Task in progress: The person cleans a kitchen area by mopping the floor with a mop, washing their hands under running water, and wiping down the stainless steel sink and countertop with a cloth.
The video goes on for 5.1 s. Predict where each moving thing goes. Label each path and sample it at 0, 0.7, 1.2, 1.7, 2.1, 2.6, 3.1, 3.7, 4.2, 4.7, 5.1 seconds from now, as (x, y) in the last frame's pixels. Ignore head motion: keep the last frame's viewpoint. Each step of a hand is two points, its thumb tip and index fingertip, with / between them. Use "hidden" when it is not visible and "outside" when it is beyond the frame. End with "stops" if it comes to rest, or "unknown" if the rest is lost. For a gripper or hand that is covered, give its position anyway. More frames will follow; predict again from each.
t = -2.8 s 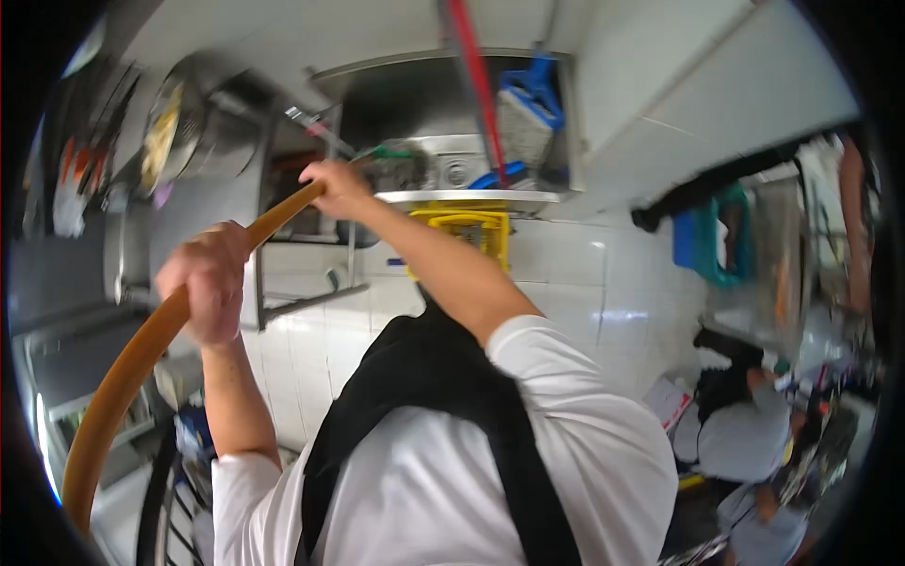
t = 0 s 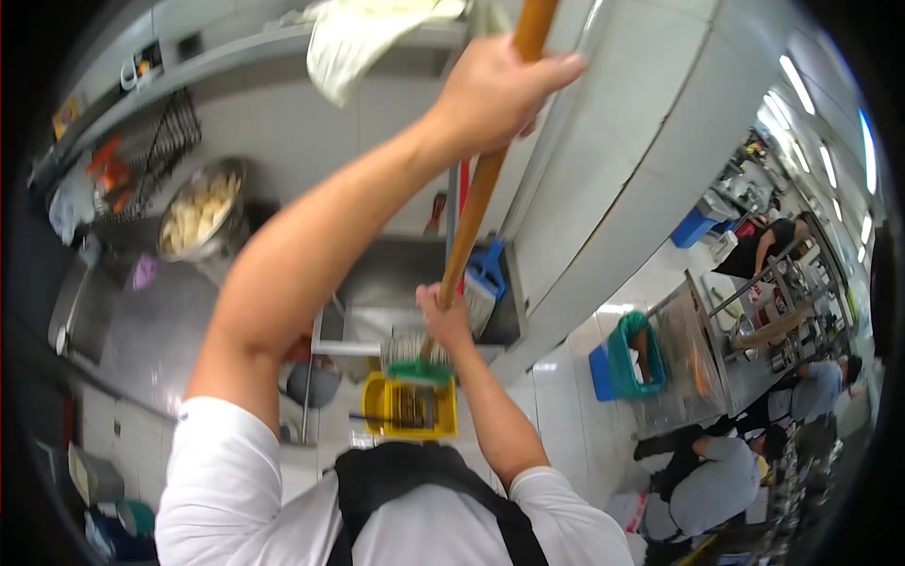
wooden-handled mop with green head: (467, 233) (454, 279) (450, 295) (461, 263) stops

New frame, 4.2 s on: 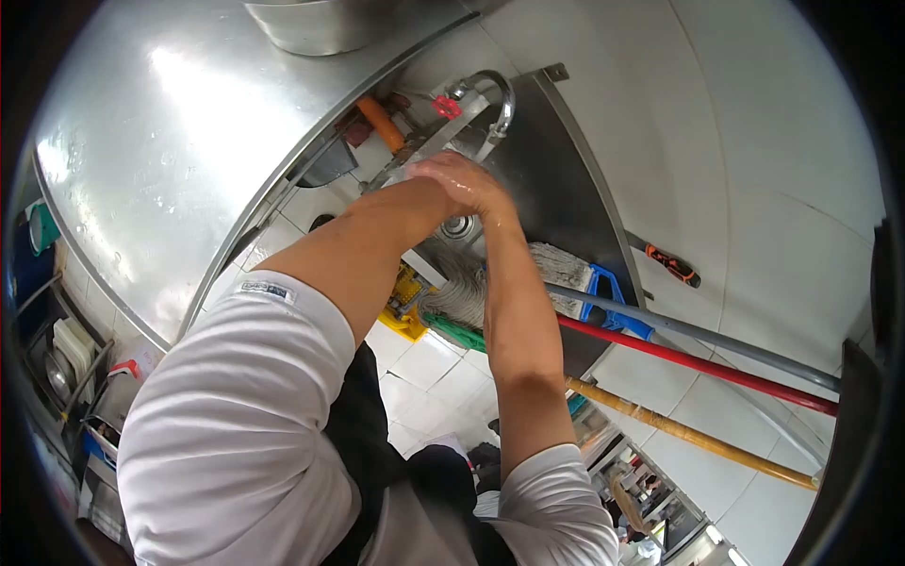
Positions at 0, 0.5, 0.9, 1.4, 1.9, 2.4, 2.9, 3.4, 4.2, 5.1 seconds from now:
left hand: (493, 156)/(497, 165) (480, 137)/(491, 151) (494, 245)/(490, 206) (467, 168)/(488, 173) (486, 217)/(491, 214) (478, 147)/(486, 139) (501, 156)/(490, 151) (501, 172)/(494, 149) (454, 95)/(452, 112) (437, 188)/(427, 143)
right hand: (420, 170)/(413, 172) (474, 147)/(462, 136) (493, 169)/(476, 157) (480, 136)/(465, 128) (437, 175)/(448, 170) (477, 135)/(465, 136) (502, 148)/(469, 130) (511, 155)/(478, 137) (460, 145)/(455, 148) (467, 250)/(490, 229)

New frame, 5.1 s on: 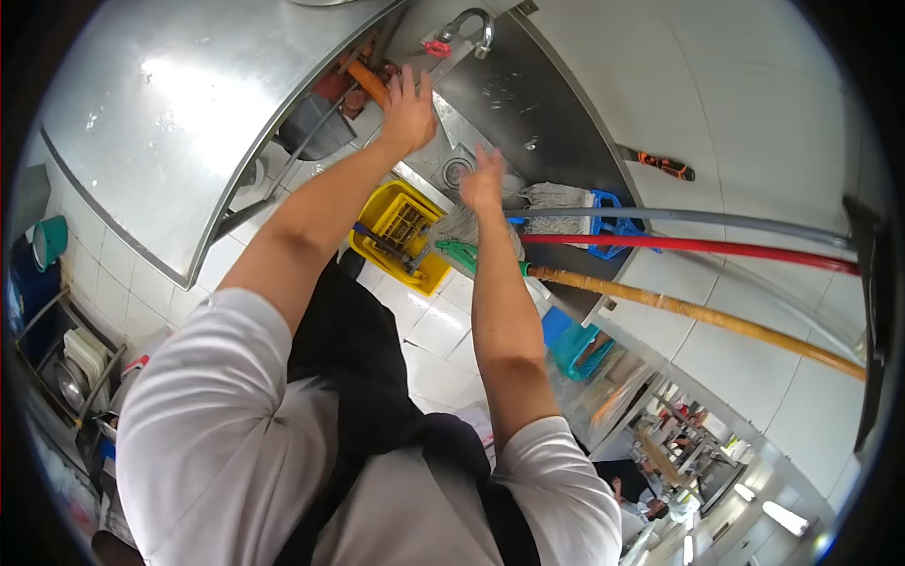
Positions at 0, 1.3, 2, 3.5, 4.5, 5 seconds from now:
left hand: (436, 112)/(424, 73) (229, 353)/(211, 344) (195, 361)/(187, 350) unknown
right hand: (471, 167)/(489, 148) outside (365, 304)/(372, 265) unknown

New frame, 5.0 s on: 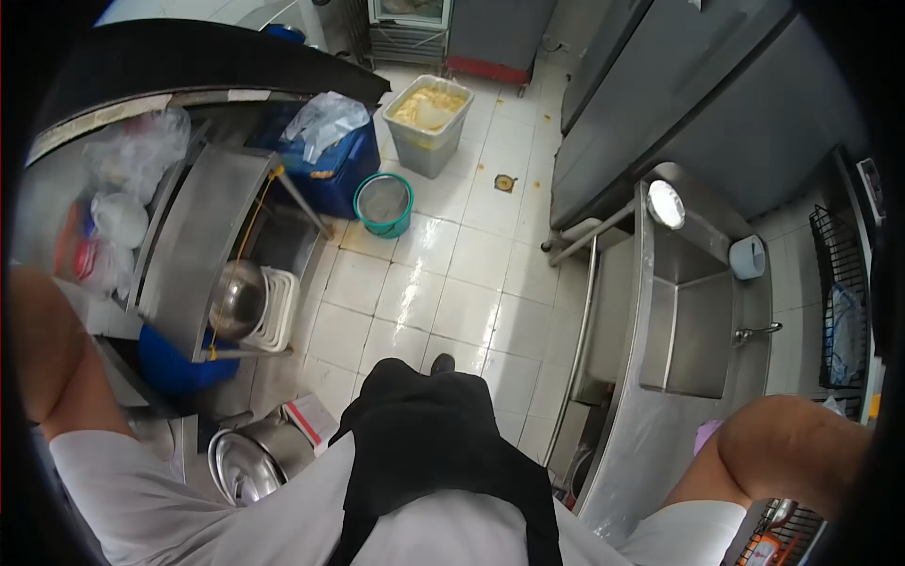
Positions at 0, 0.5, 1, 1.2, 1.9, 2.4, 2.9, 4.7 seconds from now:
left hand: (273, 168)/(314, 89) outside outside outside (563, 229)/(563, 225) (656, 224)/(654, 226) (654, 215)/(651, 221) unknown
right hand: (808, 424)/(808, 311) (688, 105)/(667, 69) (629, 69)/(629, 50) (680, 99)/(682, 75) (445, 405)/(442, 410) (481, 396)/(475, 401) (437, 382)/(431, 386) unknown

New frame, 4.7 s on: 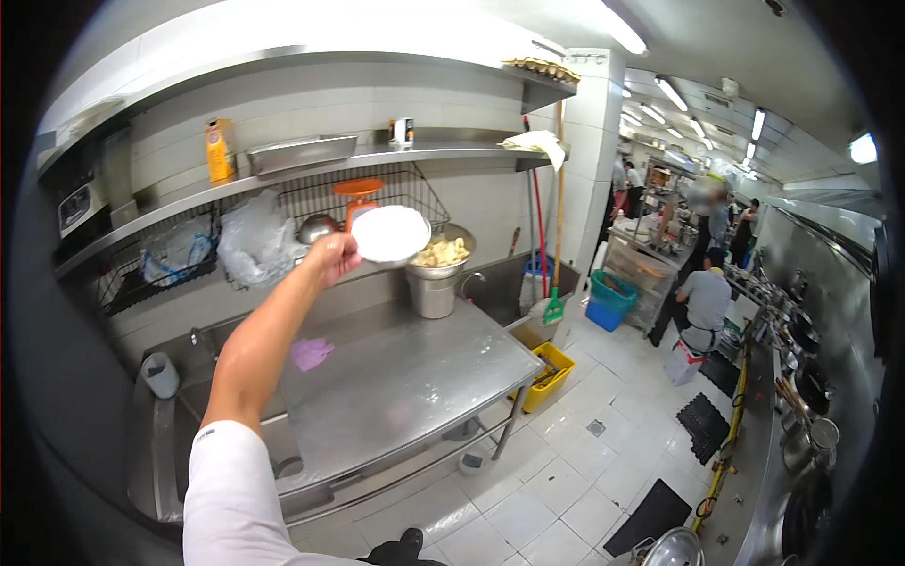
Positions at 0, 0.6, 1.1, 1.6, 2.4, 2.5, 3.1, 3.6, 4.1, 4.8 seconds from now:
thin metal ring: (283, 474) (283, 474) (283, 474) (283, 474) (283, 474) (283, 474) (283, 474) (283, 474) (291, 472) (253, 434)

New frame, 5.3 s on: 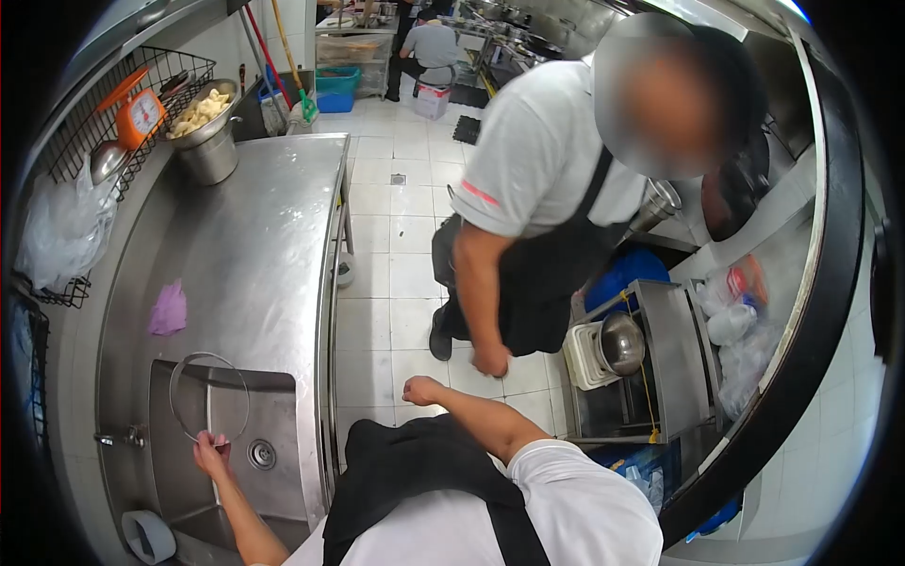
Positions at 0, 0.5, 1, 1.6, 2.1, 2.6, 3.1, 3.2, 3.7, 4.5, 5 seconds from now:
thin metal ring: (209, 399) (228, 334) (297, 240) (412, 177) (504, 174) (573, 172) (613, 173) (613, 175) (614, 181) hidden hidden
left hand: (202, 430)/(206, 433) (209, 367)/(212, 370) (265, 259)/(263, 265) (386, 177)/(381, 183) (481, 165)/(477, 170) (550, 164)/(542, 170) (455, 195)/(441, 191) (432, 213)/(419, 215) (428, 275)/(423, 281) (463, 413)/(467, 418) (412, 480)/(406, 488)
right hand: (403, 399)/(408, 396) (410, 387)/(414, 385) (438, 343)/(444, 348) (482, 302)/(483, 308) (522, 220)/(517, 228) (576, 197)/(571, 202) (610, 184)/(606, 184) (612, 186)/(609, 186) (620, 187)/(613, 194) (426, 295)/(415, 293) (332, 223)/(329, 200)

